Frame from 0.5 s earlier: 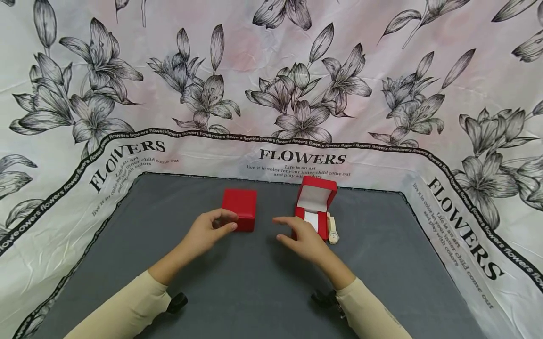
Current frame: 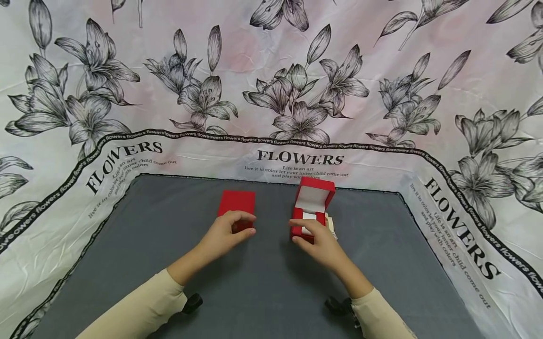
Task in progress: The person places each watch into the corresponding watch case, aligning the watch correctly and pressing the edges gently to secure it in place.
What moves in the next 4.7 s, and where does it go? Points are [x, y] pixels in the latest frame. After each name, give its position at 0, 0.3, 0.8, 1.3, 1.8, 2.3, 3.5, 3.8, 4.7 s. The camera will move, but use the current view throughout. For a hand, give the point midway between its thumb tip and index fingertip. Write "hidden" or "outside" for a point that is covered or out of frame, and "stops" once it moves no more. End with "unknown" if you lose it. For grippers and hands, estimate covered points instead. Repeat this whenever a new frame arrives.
left hand: [260, 225] [269, 226] [286, 227] [299, 225] [307, 219] [309, 218] stops
right hand: [295, 230] [303, 230] [316, 230] [331, 228] [339, 227] [341, 229] [337, 233] [336, 232] [339, 229]

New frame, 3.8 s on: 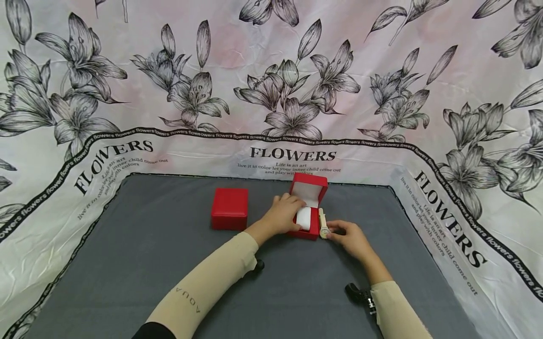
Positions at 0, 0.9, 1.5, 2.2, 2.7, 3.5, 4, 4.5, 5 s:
cream-strapped watch: [325, 232] [326, 227] [327, 225] [307, 228] [282, 235] [267, 238] [261, 237] stops
white watch cushion: [304, 218] [303, 217] [306, 213] [293, 228] [276, 240] [266, 244] [261, 240] [258, 239] [258, 236]
left hand: [308, 216] [305, 214] [307, 212] [295, 227] [281, 237] [270, 242] [264, 238] [262, 236] [262, 233]
right hand: [330, 228] [332, 224] [332, 221] [314, 225] [292, 229] [283, 233] [276, 239] stops

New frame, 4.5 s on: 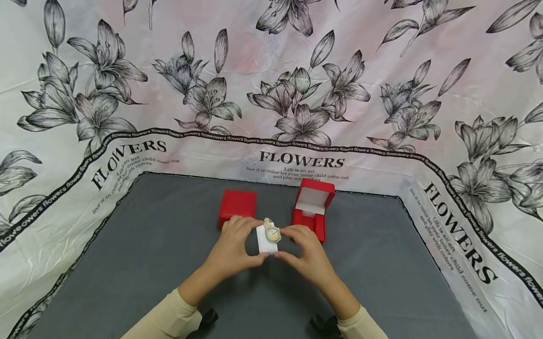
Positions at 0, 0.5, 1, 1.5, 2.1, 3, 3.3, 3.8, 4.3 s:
cream-strapped watch: [272, 234] [273, 232] [274, 236] [269, 229] [268, 228] [271, 241] [271, 245] [273, 240] [269, 244]

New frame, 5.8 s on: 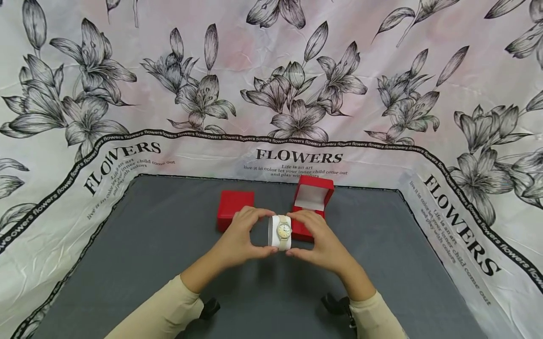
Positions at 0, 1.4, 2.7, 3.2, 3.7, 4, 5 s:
cream-strapped watch: [283, 231] [306, 216] [312, 215] [311, 216] [312, 216] stops
white watch cushion: [280, 233] [304, 217] [310, 217] stops
left hand: [280, 232] [303, 215] [311, 215] stops
right hand: [291, 234] [315, 218] [320, 217] stops

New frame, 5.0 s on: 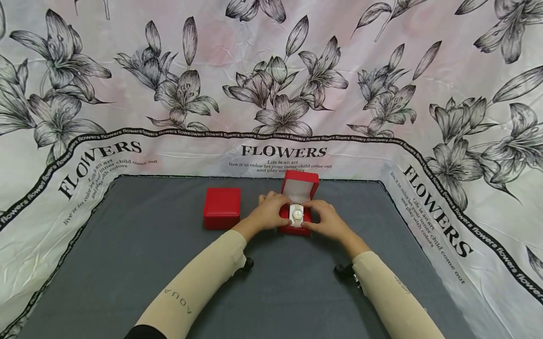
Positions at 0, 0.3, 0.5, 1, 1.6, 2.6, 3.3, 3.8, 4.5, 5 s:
left hand: [296, 212] [297, 212] [296, 212] [297, 212] [289, 201] [291, 176] [293, 177] [292, 182] [291, 190] [293, 189]
right hand: [305, 214] [305, 214] [304, 213] [305, 213] [313, 211] [324, 183] [320, 181] [321, 187] [321, 194] [320, 192]

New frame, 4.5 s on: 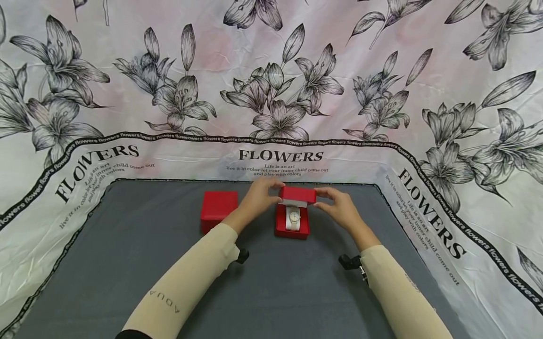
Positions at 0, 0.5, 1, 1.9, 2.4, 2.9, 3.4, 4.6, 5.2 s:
left hand: [288, 193] [289, 192] [289, 195] [288, 199] [288, 200] [288, 204] [289, 206] [289, 216] [288, 216]
right hand: [317, 197] [316, 195] [316, 198] [317, 205] [317, 204] [316, 207] [316, 211] [316, 220] [315, 220]

